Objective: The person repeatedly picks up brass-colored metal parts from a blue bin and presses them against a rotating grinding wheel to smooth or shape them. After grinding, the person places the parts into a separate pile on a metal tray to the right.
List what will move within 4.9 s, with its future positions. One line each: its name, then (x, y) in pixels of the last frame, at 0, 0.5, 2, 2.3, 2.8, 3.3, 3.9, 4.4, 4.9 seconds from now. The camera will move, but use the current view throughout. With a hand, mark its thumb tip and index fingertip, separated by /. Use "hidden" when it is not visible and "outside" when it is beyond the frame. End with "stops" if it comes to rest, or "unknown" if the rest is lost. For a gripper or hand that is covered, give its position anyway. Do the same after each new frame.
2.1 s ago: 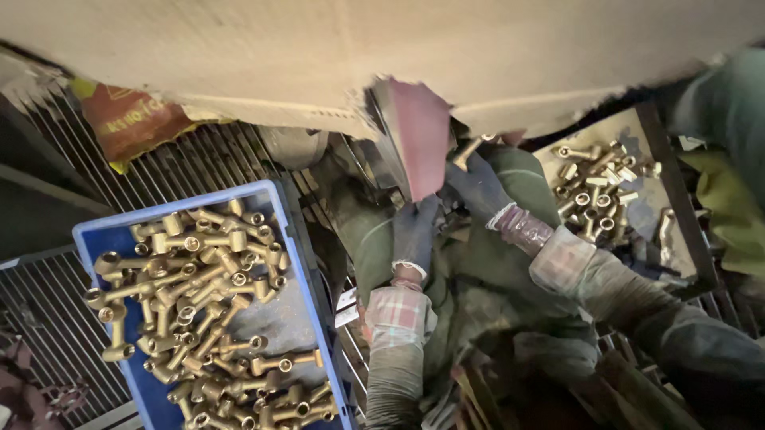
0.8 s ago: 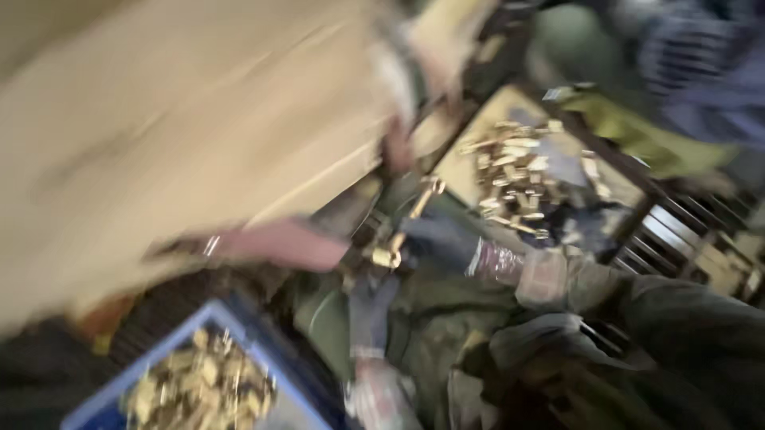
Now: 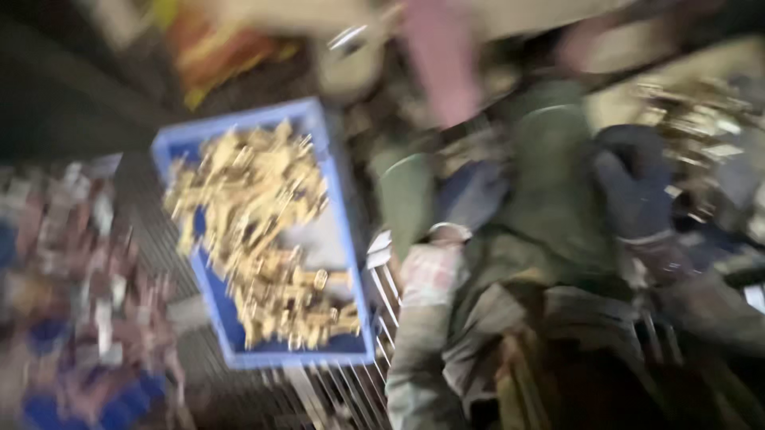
long brass pipe fitting: (320, 278) (300, 293) (451, 215) (467, 213) (476, 169) (462, 173) (468, 169) stops
left hand: (505, 177)/(501, 174) (321, 277)/(318, 283) (381, 214)/(375, 198) (450, 212)/(451, 185) (458, 143)/(466, 134) (444, 149)/(450, 144) (445, 140)/(447, 154) (449, 142)/(455, 149) (448, 146)/(455, 154)
right hand: (597, 158)/(602, 147) (525, 167)/(530, 160) (448, 243)/(436, 216) (458, 245)/(449, 214) (462, 186)/(462, 175) (451, 192)/(455, 182) (455, 176)/(462, 176) stops

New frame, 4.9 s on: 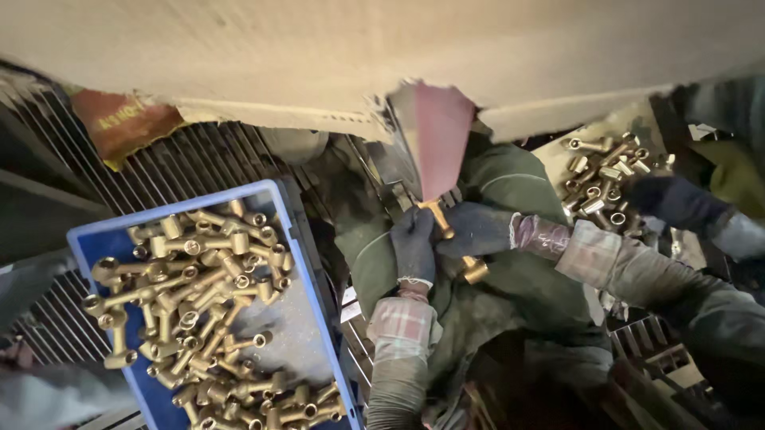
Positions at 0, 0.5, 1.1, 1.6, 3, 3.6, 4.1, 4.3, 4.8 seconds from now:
long brass pipe fitting: (451, 236) (450, 235) (448, 232) (456, 240) (458, 240) (481, 244) (476, 288) (467, 253) (456, 237)
left hand: (426, 213)/(432, 219) (425, 210)/(429, 209) (424, 209)/(427, 209) (434, 214)/(436, 223) (435, 211)/(441, 214) (447, 230)/(442, 230) (493, 286)/(473, 264) (463, 257)/(460, 236) (432, 210)/(437, 213)
right hand: (441, 249)/(443, 242) (446, 249)/(444, 239) (443, 248)/(438, 241) (450, 256)/(452, 249) (448, 254)/(452, 247) (476, 262)/(473, 256) (472, 321)/(469, 287) (459, 277)/(459, 260) (440, 250)/(446, 249)

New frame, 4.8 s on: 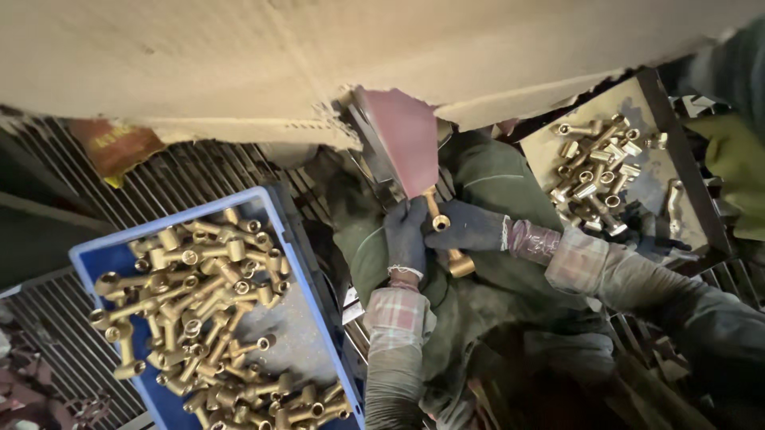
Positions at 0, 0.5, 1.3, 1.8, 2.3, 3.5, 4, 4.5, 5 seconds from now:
long brass pipe fitting: (445, 228) (440, 219) (436, 212) (440, 235) (438, 225) (441, 220) (470, 288) (465, 262) (465, 164)
left hand: (420, 203)/(426, 206) (413, 196)/(419, 194) (410, 194)/(417, 190) (417, 215)/(421, 214) (407, 193)/(414, 191) (422, 199)/(424, 202) (455, 308)/(437, 271) (469, 298)/(434, 268) (438, 205)/(441, 203)
right hand: (429, 243)/(436, 240) (422, 230)/(428, 236) (420, 221)/(409, 212) (433, 255)/(434, 244) (414, 217)/(417, 221) (431, 240)/(447, 236) (499, 324)/(474, 301) (462, 258)/(434, 239) (451, 179)/(447, 180)

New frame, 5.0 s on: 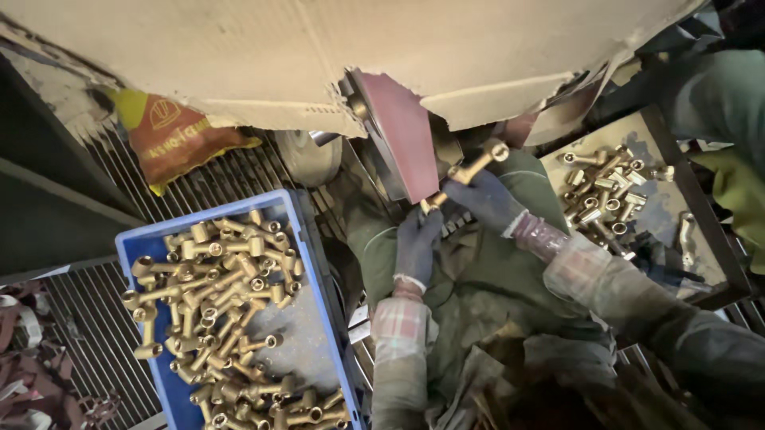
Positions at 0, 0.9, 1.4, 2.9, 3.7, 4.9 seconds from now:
long brass pipe fitting: (463, 177) (451, 161) (479, 214) (458, 181) (488, 208) (452, 237)
left hand: (437, 212)/(440, 211) (429, 196)/(439, 208) (448, 255)/(440, 234) (432, 204)/(436, 214) (453, 244)/(442, 221) (432, 228)/(432, 222)
right hand: (449, 190)/(447, 193) (430, 167)/(427, 165) (474, 213)/(455, 224) (447, 180)/(446, 187) (474, 222)/(469, 214) (443, 259)/(439, 247)

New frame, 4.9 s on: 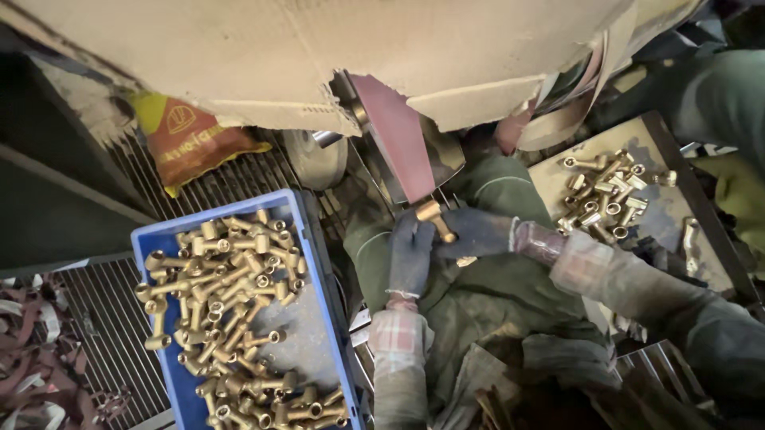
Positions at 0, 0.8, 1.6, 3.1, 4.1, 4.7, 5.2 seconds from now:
left hand: (427, 225)/(428, 220) (424, 217)/(426, 217) (421, 206)/(430, 209) (420, 214)/(422, 220) (416, 219)/(416, 227) (417, 210)/(425, 212) (417, 218)/(423, 224)
right hand: (438, 256)/(434, 245) (433, 258)/(425, 239) (426, 239)/(429, 238) (429, 249)/(432, 241) stops

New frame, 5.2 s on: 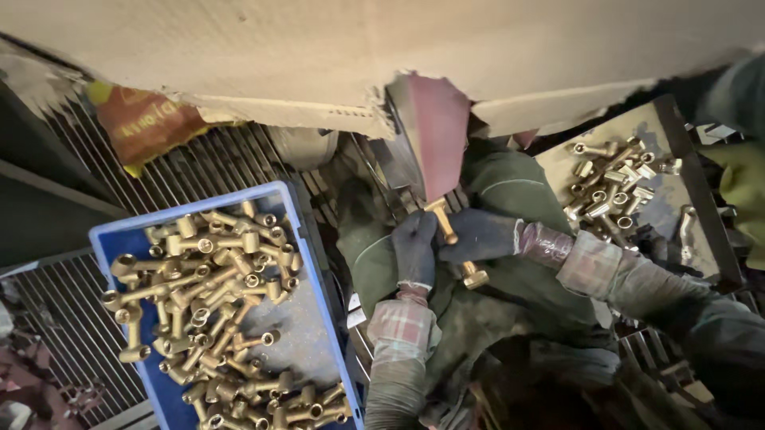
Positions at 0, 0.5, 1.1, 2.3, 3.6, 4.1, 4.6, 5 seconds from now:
long brass pipe fitting: (454, 242) (461, 237) (479, 280) (456, 231) (465, 237) (457, 229) (480, 269) (472, 304)
left hand: (430, 218)/(436, 224) (438, 213)/(443, 218) (474, 267)/(468, 251) (431, 210)/(438, 207) (445, 217)/(446, 213) (438, 210)/(440, 204) (428, 258)/(420, 246) (411, 304)/(400, 273)
right hand: (445, 256)/(449, 247) (452, 254)/(456, 248) (473, 302)/(479, 271) (446, 245)/(455, 240) (454, 255)/(457, 244) (435, 215)/(431, 212) (470, 293)/(469, 275) (479, 343)/(471, 324)

